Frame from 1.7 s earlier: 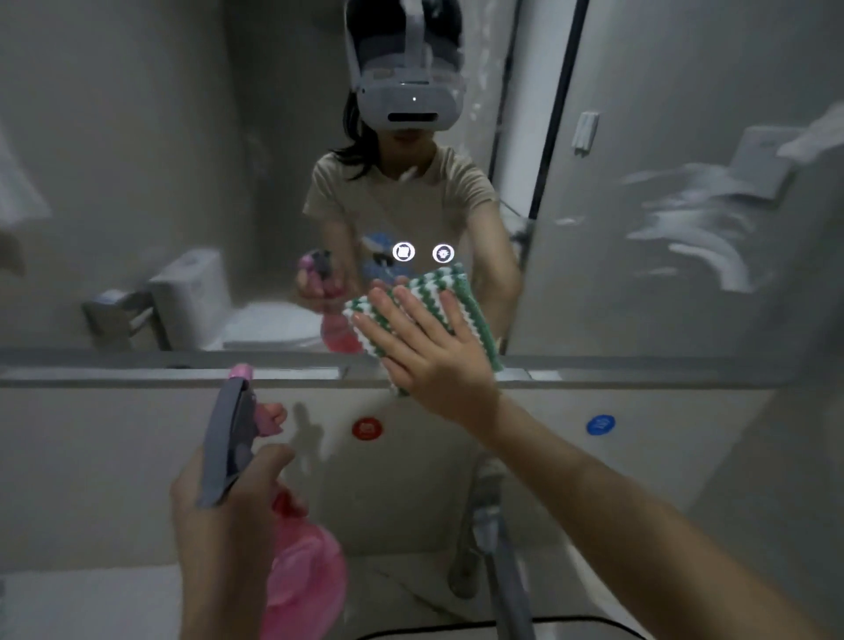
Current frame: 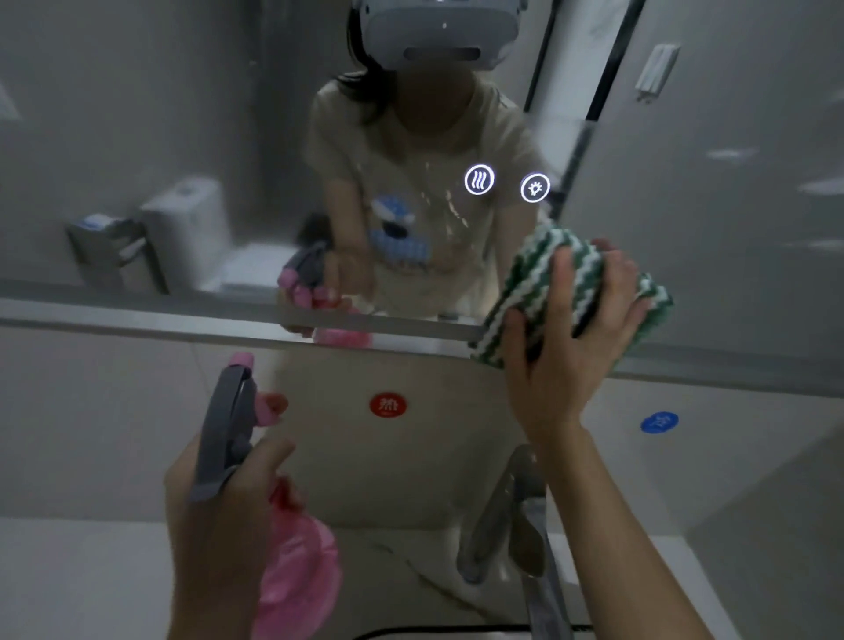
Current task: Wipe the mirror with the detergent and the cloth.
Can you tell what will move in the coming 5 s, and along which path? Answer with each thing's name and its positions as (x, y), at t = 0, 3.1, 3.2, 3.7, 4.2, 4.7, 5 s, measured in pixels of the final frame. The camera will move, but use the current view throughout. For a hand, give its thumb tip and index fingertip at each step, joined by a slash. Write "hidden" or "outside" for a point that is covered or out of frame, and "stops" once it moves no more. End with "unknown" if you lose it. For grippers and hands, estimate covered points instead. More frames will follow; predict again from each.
pink spray bottle with grey head: (280, 521) hidden hidden hidden (231, 554) (252, 517) (257, 533)
green and white striped cloth: (567, 301) hidden hidden hidden (441, 285) (482, 323) (437, 270)

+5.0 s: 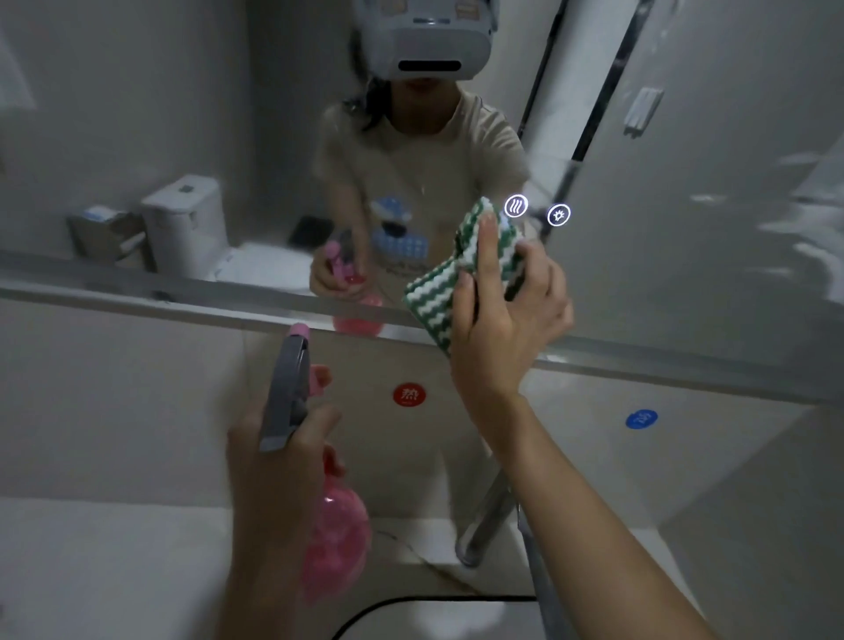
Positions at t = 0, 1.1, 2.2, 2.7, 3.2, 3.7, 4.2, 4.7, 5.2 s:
pink spray bottle with grey head: (330, 486) (305, 501) hidden hidden (189, 427) (145, 354) (607, 251) (790, 416) outside
green and white striped cloth: (475, 277) (484, 296) (421, 226) (382, 105) (357, 27) (400, 64) (752, 52) (789, 232) (796, 281)
left hand: (329, 404)/(334, 393) (312, 422)/(304, 382) unknown
right hand: (473, 263)/(494, 224) (448, 279)/(483, 239) (378, 244)/(378, 190) (352, 166)/(305, 106) (367, 110)/(304, 86) (404, 126)/(348, 107) (706, 106)/(690, 41) (751, 269)/(753, 233) (742, 315)/(744, 284)

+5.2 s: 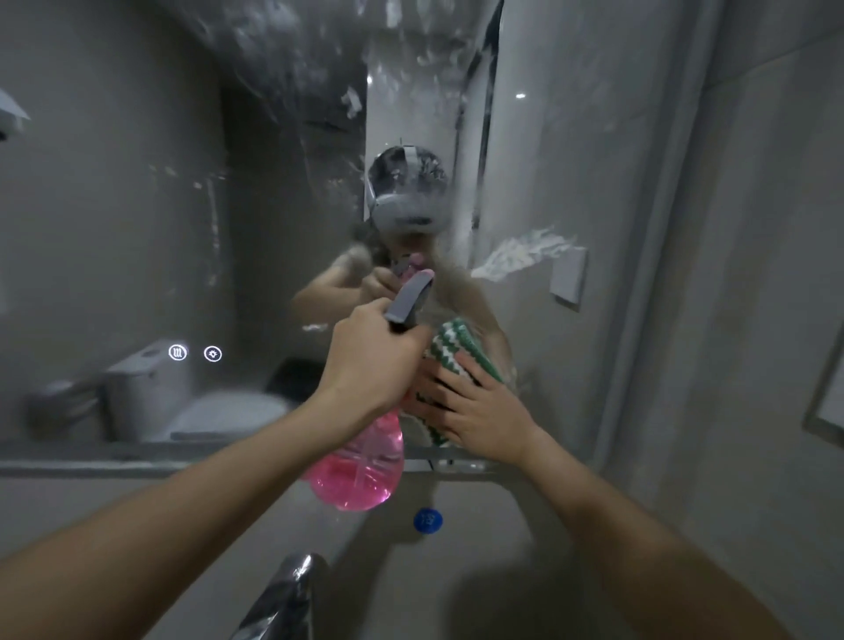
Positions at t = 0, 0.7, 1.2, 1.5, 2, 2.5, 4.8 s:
pink spray bottle with grey head: (369, 422) (356, 507) (371, 511) (384, 499) (361, 534) (382, 554) (289, 562)
green and white striped cloth: (455, 372) (454, 413) (455, 389) (485, 266) (445, 420) (516, 419) (401, 420)
left hand: (420, 326)/(417, 334) (413, 413)/(415, 413) (421, 413)/(415, 411) (429, 404)/(422, 408) (403, 447)/(395, 450) (424, 468)/(420, 467) (326, 498)/(320, 490)
right hand: (432, 406)/(401, 381) (439, 446)/(417, 421) (438, 411)/(416, 380) (472, 288)/(454, 249) (414, 443)/(407, 399) (504, 430)/(492, 397) (378, 442)/(364, 409)

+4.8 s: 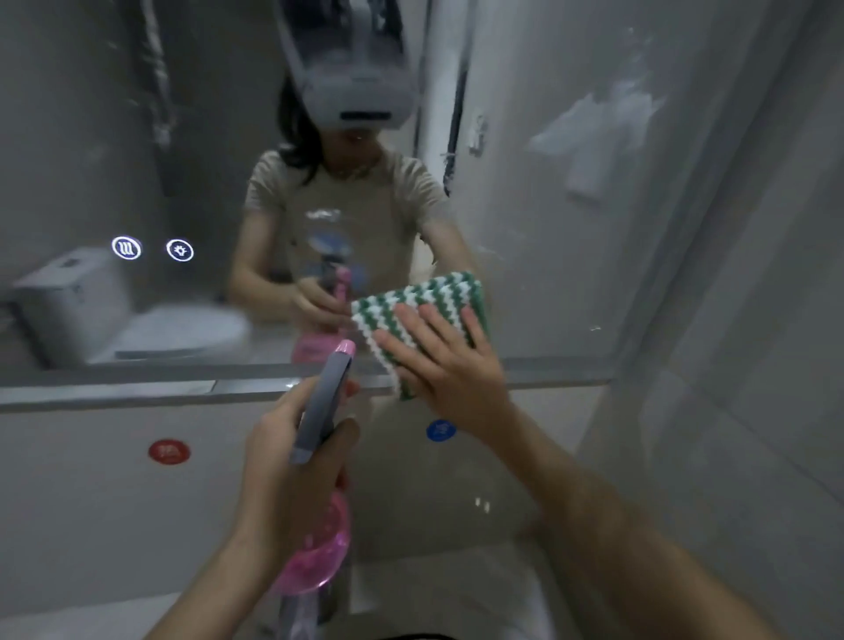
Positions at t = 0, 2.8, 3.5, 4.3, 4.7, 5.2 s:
pink spray bottle with grey head: (330, 495) (412, 500) (374, 481) (357, 473) (355, 472) (387, 465)
green and white striped cloth: (425, 330) (411, 331) (490, 257) (449, 204) (449, 205) (481, 265)
left hand: (360, 421)/(355, 413) (425, 430)/(414, 434) (407, 401)/(407, 397) (370, 408)/(358, 417) (364, 406)/(357, 413) (408, 398)/(382, 409)
right hand: (397, 355)/(383, 319) (378, 361)/(364, 313) (441, 259)/(466, 198) (395, 209)/(418, 137) (411, 227)/(394, 171) (444, 274)/(434, 231)

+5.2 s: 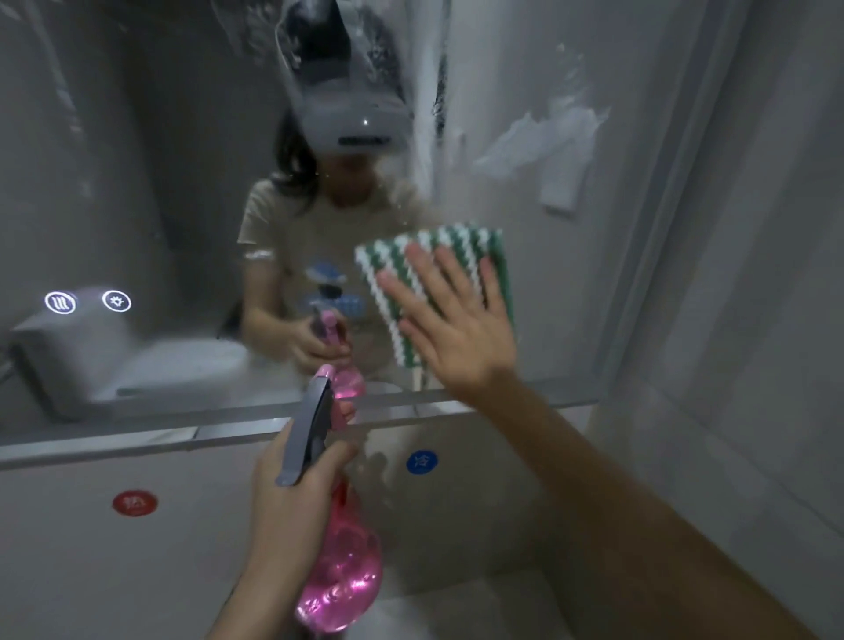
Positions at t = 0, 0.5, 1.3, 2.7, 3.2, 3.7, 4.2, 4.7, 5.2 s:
pink spray bottle with grey head: (338, 517) (281, 516) (181, 582) (244, 511) (438, 437) (421, 420) (445, 422) (425, 378) (405, 334)
green and white striped cloth: (438, 293) (373, 298) (361, 323) (420, 296) (592, 297) (547, 267) (503, 194) (519, 103) (535, 175)
left hand: (358, 443)/(337, 453) (298, 434)/(292, 449) (206, 474)/(203, 445) (281, 434)/(256, 448) (466, 363)/(455, 354) (443, 348)/(436, 353) (485, 333)/(462, 336) unknown
right hand: (401, 305)/(386, 262) (329, 311)/(320, 255) (326, 347)/(304, 295) (378, 326)/(356, 287) (541, 293)/(568, 247) (500, 284)/(497, 239) (450, 224)/(443, 152) (479, 135)/(445, 72) (484, 183)/(478, 117)

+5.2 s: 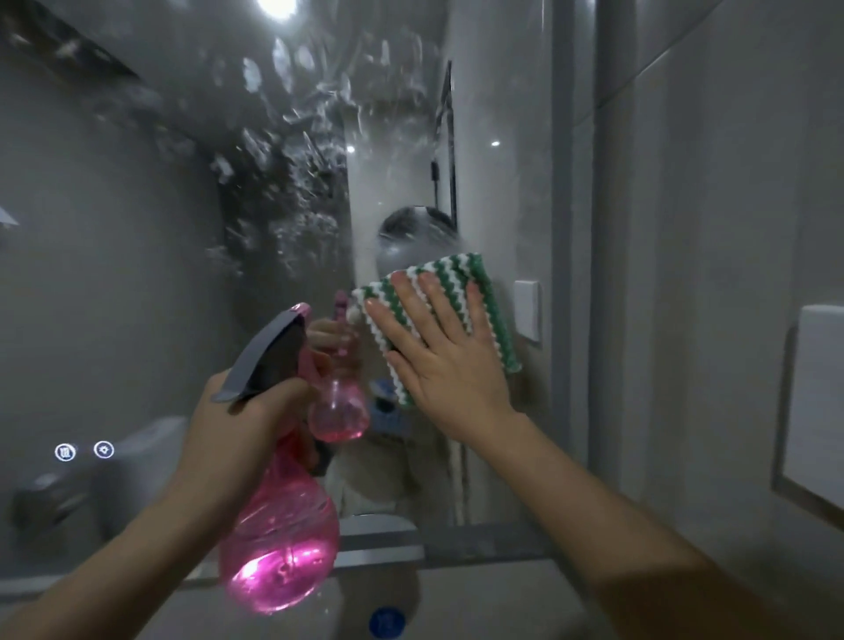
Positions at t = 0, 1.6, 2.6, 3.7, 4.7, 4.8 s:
pink spray bottle with grey head: (282, 482) (188, 514) (83, 476) outside outside outside
green and white striped cloth: (438, 327) (484, 295) (321, 253) (337, 535) (374, 529) (335, 523)
left hand: (305, 398)/(312, 423) (226, 422)/(232, 436) (145, 370)/(140, 368) (209, 571)/(201, 580) (204, 616)/(215, 596) (144, 614)/(154, 599)
right hand: (393, 337)/(381, 290) (437, 295)/(450, 235) (290, 274)/(264, 230) (301, 553)/(286, 511) (341, 531)/(348, 486) (299, 528)/(299, 481)

